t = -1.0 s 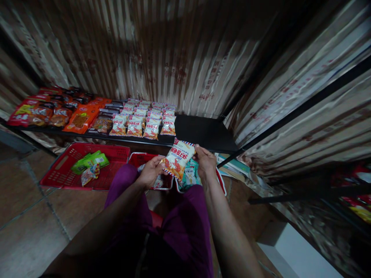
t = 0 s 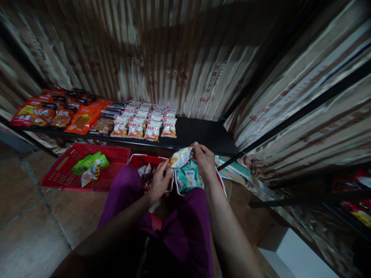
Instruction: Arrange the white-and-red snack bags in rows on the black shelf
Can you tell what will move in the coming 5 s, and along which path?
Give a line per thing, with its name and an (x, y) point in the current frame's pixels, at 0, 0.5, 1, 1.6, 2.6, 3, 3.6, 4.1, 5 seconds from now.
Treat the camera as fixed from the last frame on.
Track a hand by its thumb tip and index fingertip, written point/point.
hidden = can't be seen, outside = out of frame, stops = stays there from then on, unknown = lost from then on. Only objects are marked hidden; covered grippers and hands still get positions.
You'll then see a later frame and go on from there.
white-and-red snack bag: (181, 158) (179, 162) (178, 164) (180, 165) (173, 154) (172, 162) (172, 167) (172, 169) (170, 171)
left hand: (172, 169)/(172, 161) (169, 169)/(174, 169) (166, 168)/(170, 170) (169, 172)/(168, 171) (166, 170)/(165, 168) (168, 151)/(169, 143) (166, 148)/(166, 150) (163, 152)/(165, 155) (170, 154)/(169, 162)
right hand: (194, 142)/(191, 146) (190, 146)/(189, 146) (189, 146)/(189, 147) (186, 146)/(186, 148) (176, 168)/(179, 158) (178, 171)/(178, 161) (183, 174)/(181, 167) (184, 175)/(184, 167) (169, 182)/(175, 163)

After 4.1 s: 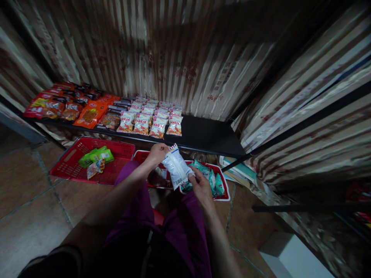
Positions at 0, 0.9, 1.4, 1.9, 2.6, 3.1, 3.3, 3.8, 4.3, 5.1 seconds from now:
white-and-red snack bag: (177, 167) (175, 168) (188, 168) (185, 162) (178, 140) (179, 128) (178, 128) stops
left hand: (169, 149)/(171, 152) (176, 152)/(174, 159) (182, 164)/(185, 161) (180, 169)/(181, 157) (174, 150)/(175, 138) (175, 137)/(176, 128) (175, 136)/(176, 128) (175, 136)/(177, 129) (175, 138)/(177, 131) (172, 140)/(177, 132)
right hand: (189, 174)/(189, 165) (173, 180)/(180, 161) (190, 172)/(192, 165) (187, 167)/(187, 162) (180, 144)/(183, 138) (180, 133)/(183, 128) (179, 134)/(182, 129) (179, 133)/(181, 129) (178, 134)/(181, 128) (178, 132)/(185, 127)

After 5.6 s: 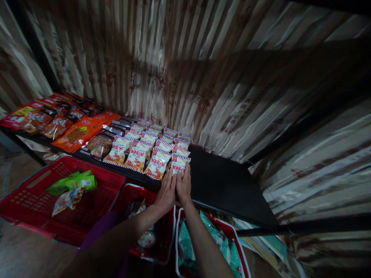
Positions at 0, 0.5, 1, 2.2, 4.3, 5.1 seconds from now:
white-and-red snack bag: (147, 238) (147, 238) (147, 238) (147, 238) (148, 227) (174, 241)
left hand: (172, 188)/(176, 174) (165, 182)/(171, 172) (162, 171)/(160, 158) (162, 171)/(160, 158) unknown
right hand: (181, 170)/(188, 163) (179, 170)/(187, 163) (177, 167)/(189, 164) (175, 168)/(187, 163) (154, 227)/(152, 224) (189, 244)/(183, 238)

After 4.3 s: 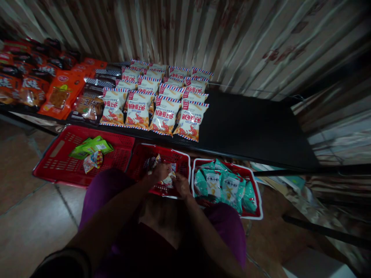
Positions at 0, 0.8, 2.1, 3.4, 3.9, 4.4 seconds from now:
white-and-red snack bag: (168, 176) (201, 221) outside (211, 273) (210, 264) (234, 273)
right hand: (172, 177)/(170, 174) (215, 200)/(205, 191) (245, 222)/(239, 216) (235, 258)/(223, 220) (223, 253)/(218, 223) (239, 246)/(232, 225)

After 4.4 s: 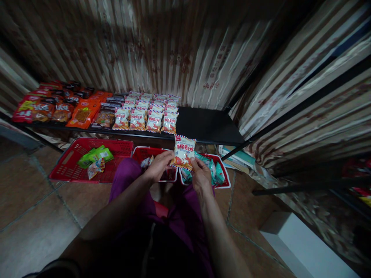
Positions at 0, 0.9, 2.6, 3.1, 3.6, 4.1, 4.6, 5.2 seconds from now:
white-and-red snack bag: (184, 152) (179, 153) (178, 151) (177, 165) (180, 164) (186, 157) (184, 156) (179, 147)
left hand: (177, 154)/(179, 153) (173, 161)/(173, 157) (169, 141)/(171, 146) (172, 146)/(172, 152) (175, 146)/(177, 152) (182, 168)/(180, 160) (178, 167)/(176, 158) (175, 156)/(174, 153)
right hand: (191, 158)/(192, 158) (187, 159)/(188, 156) (176, 172)/(174, 161) (190, 153)/(188, 151) (194, 152)/(193, 153) (200, 150)/(199, 150) (199, 148)/(199, 147) (183, 163)/(186, 156)

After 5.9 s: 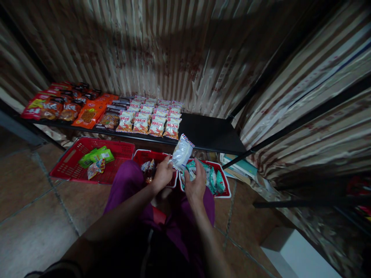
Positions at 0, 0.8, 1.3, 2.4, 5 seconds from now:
white-and-red snack bag: (182, 153) (182, 156) (185, 157) (199, 116) (184, 109)
left hand: (176, 162)/(174, 155) (182, 176)/(186, 167) (182, 179)/(186, 166) (194, 125)/(192, 119) (185, 103)/(185, 100)
right hand: (186, 170)/(193, 160) (188, 165)/(189, 159) (187, 166)/(189, 161) (201, 121)/(201, 119) (185, 110)/(187, 108)

